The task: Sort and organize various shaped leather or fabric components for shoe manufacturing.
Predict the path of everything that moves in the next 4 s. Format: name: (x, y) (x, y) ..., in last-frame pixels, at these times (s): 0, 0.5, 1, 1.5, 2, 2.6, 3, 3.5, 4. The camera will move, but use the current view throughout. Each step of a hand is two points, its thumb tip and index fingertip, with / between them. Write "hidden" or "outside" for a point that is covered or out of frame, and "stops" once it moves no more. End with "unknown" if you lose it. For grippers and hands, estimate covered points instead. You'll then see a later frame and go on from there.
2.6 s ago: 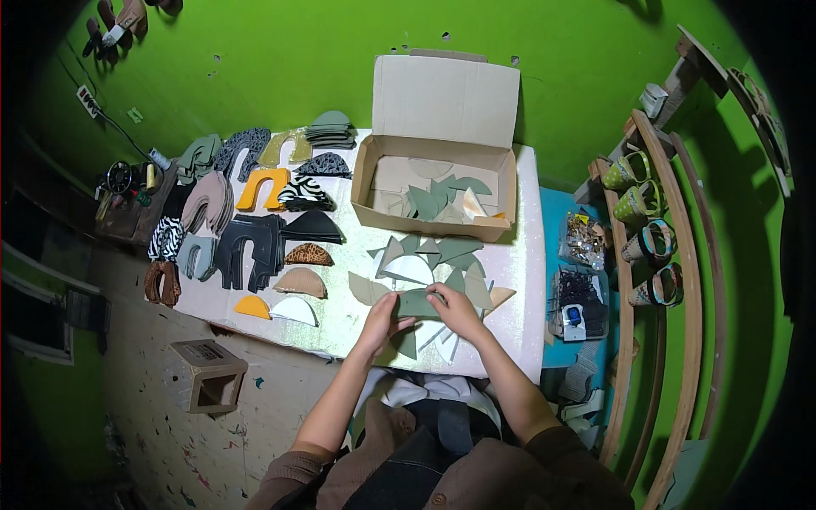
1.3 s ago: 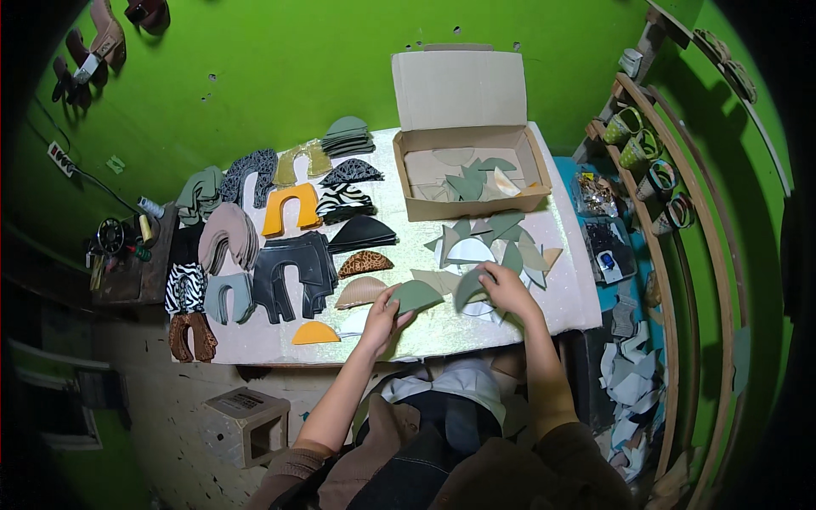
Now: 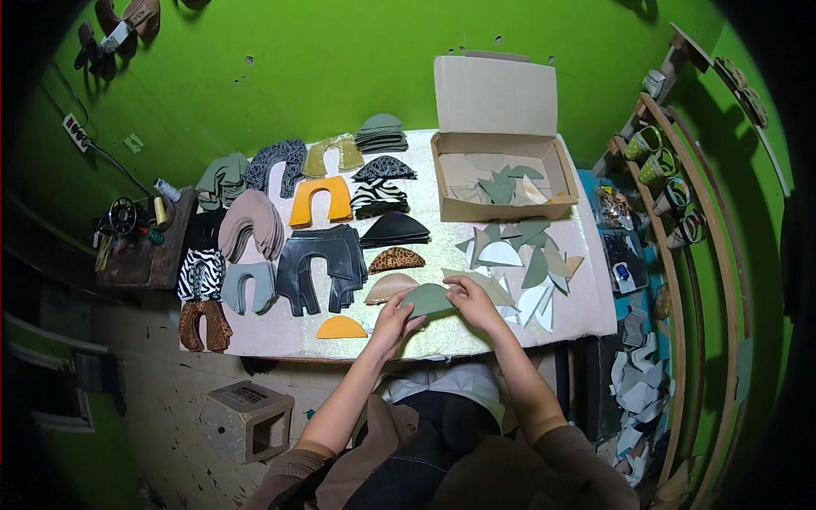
green half-moon leather pieces: (427, 301) (427, 278) (389, 146) (379, 128) stops
left hand: (413, 303)/(416, 290) (410, 287)/(408, 274) (370, 156)/(367, 149) (360, 137)/(355, 135) (362, 142)/(360, 136) (403, 183)/(408, 175) (423, 236)/(426, 228) (466, 266)/(465, 262) (495, 269)/(484, 257)
right hand: (447, 294)/(446, 281) (440, 280)/(439, 267) (407, 153)/(410, 140) (394, 133)/(394, 125) (399, 136)/(399, 134) (433, 176)/(433, 174) (467, 235)/(467, 234) (473, 262)/(484, 253) (495, 261)/(493, 265)

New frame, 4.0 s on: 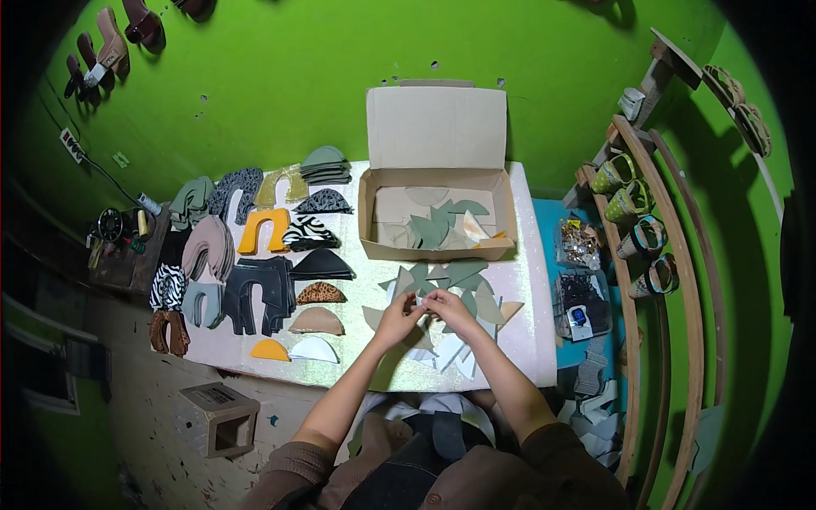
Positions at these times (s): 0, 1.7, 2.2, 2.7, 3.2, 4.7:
white half-moon piece: (422, 297) (323, 348) (322, 346) (328, 348) (311, 350) (311, 350)
white half-moon piece: hidden hidden hidden hidden (453, 345) (429, 336)
left hand: (423, 307)/(416, 294) (306, 352)/(304, 351) (315, 360)/(307, 336) (322, 364)/(317, 338) (366, 352)/(367, 338) (416, 352)/(418, 327)
right hand: (424, 299)/(422, 302) (340, 355)/(344, 341) (334, 362)/(338, 337) (336, 365)/(337, 336) (387, 359)/(390, 336) (428, 356)/(430, 344)

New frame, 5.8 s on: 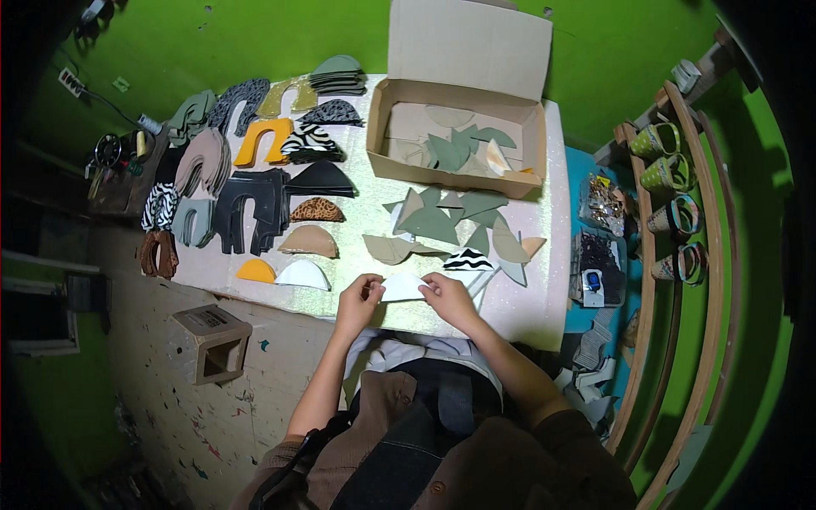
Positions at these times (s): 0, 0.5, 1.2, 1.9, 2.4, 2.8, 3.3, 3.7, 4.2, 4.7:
white half-moon piece: (403, 288) (318, 279) (305, 274) (310, 276) (303, 275) (303, 275) (303, 275) (303, 275) (303, 275) hidden
white half-moon piece: hidden (459, 288) (459, 288) (459, 288) (459, 288) (459, 288) (472, 292) (460, 303) (386, 285) (303, 271)
left hand: (383, 288)/(380, 280) (304, 281)/(302, 272) (305, 297)/(302, 263) (312, 292)/(311, 271) (392, 302)/(395, 289) (450, 315)/(454, 299) (452, 297)/(446, 277) (442, 297)/(441, 291) (366, 279)/(367, 276) (295, 271)/(294, 266)
right hand: (420, 288)/(423, 282) (343, 285)/(342, 281) (324, 299)/(324, 267) (324, 295)/(327, 271) (410, 303)/(411, 290) (464, 318)/(468, 300) (485, 288)/(477, 287) (467, 299)/(467, 287) (411, 285)/(411, 277) (333, 275)/(334, 268)

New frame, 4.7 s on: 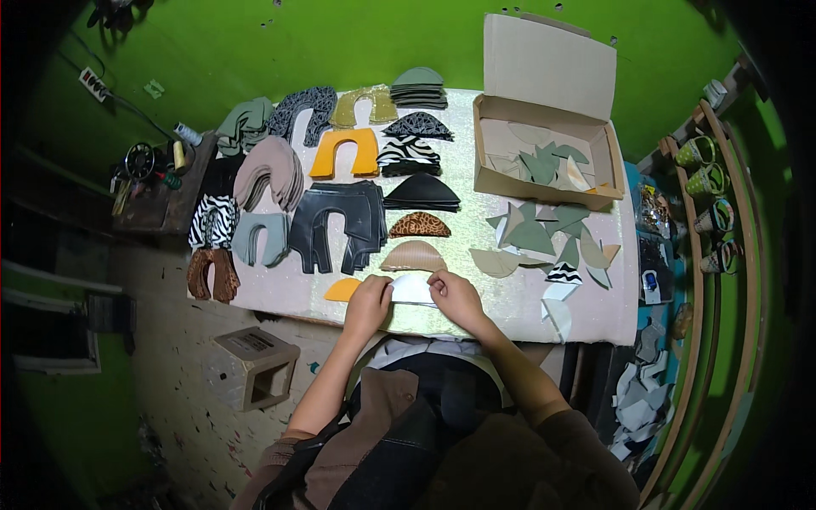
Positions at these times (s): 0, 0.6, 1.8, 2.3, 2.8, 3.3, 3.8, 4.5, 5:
zebra-print half-moon piece: (564, 273) (564, 273) (554, 270) (545, 261) (530, 267) (523, 271) (509, 262) (497, 258) (439, 232)
white half-moon piece: (558, 319) (558, 319) (558, 319) (558, 319) (558, 319) (555, 318) (542, 266) stops
left hand: (392, 288)/(389, 283) (418, 279)/(420, 265) (539, 278)/(537, 267) (525, 260)/(519, 258) (510, 270)/(504, 269) (501, 274)/(497, 272) (491, 270)/(492, 269) (473, 264)/(469, 254) (422, 248)/(417, 229)
right hand: (433, 290)/(432, 284) (461, 288)/(461, 272) (558, 277)/(552, 264) (555, 272)/(555, 265) (538, 313)/(544, 298) (540, 307)/(539, 291) (553, 277)/(552, 274) (510, 266)/(507, 245) (458, 241)/(454, 222)

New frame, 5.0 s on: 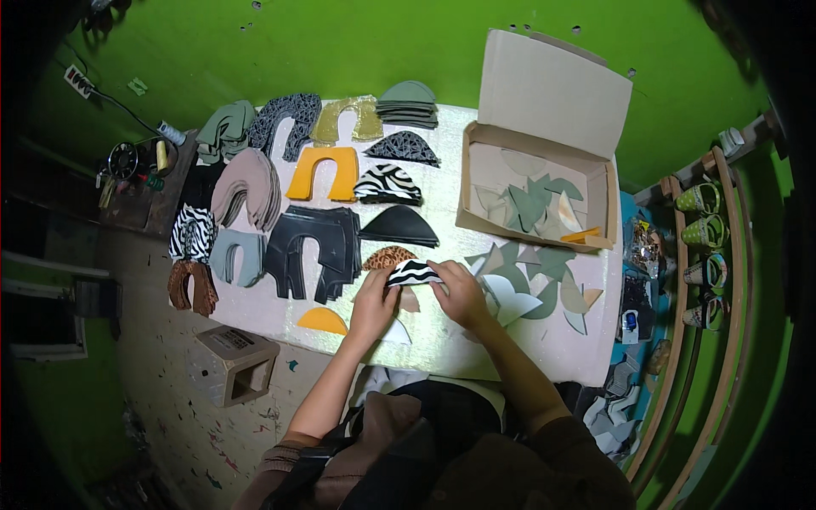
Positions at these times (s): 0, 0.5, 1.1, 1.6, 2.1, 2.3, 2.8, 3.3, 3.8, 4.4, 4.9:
zebra-print half-moon piece: (414, 273) (390, 181) stops
green half-moon leather piece: hidden hidden hidden (505, 281) (493, 300) (481, 305) (414, 290) (376, 276) (387, 223) (405, 93) (410, 93)
left hand: (396, 285)/(392, 264) (370, 193)/(371, 179) (447, 285)/(456, 271) (476, 304)/(474, 287) (471, 302)/(471, 288) (458, 304)/(462, 296) (401, 281)/(411, 278) (372, 259)/(387, 266) (378, 218)/(389, 216) (384, 101)/(384, 99) (386, 119)/(385, 108)
right hand: (434, 281)/(431, 261) (410, 193)/(410, 173) (496, 278)/(498, 261) (515, 285)/(517, 278) (503, 292)/(501, 279) (488, 301)/(490, 284) (441, 294)/(430, 280) (383, 274)/(374, 245) (391, 230)/(393, 205) (416, 97)/(432, 94) (458, 118)/(450, 107)

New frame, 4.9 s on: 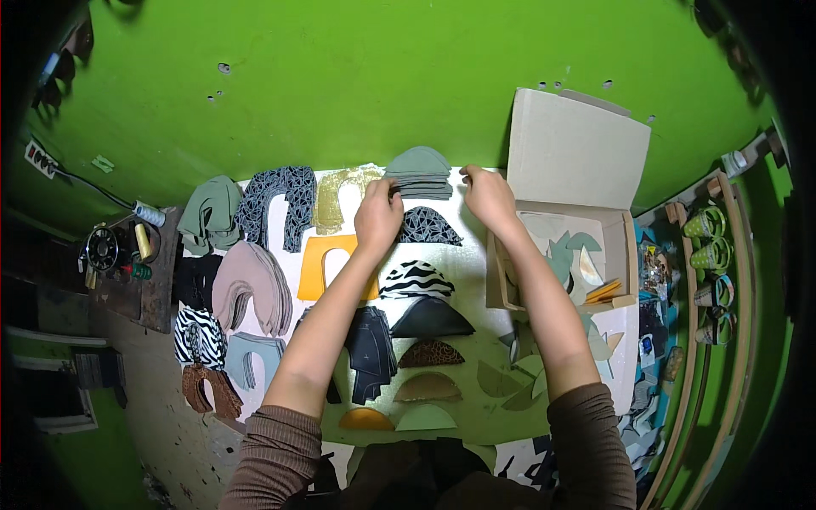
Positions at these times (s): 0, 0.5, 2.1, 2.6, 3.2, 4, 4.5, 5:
green half-moon leather pieces: hidden (551, 281) (527, 230) (546, 234) (517, 219) (416, 165) stops
left hand: (397, 195)/(392, 181) (483, 223)/(482, 210) (504, 237)/(504, 226) (524, 245)/(524, 233) (507, 230)/(504, 218) (394, 166)/(378, 154) (485, 299)/(486, 278) (519, 344)/(516, 324)
right hand: (476, 187)/(464, 172) (551, 216)/(544, 207) (544, 261)/(530, 257) (557, 232)/(556, 215) (527, 219)/(528, 203) (433, 167)/(442, 150) (517, 272)/(513, 261) (548, 337)/(544, 328)

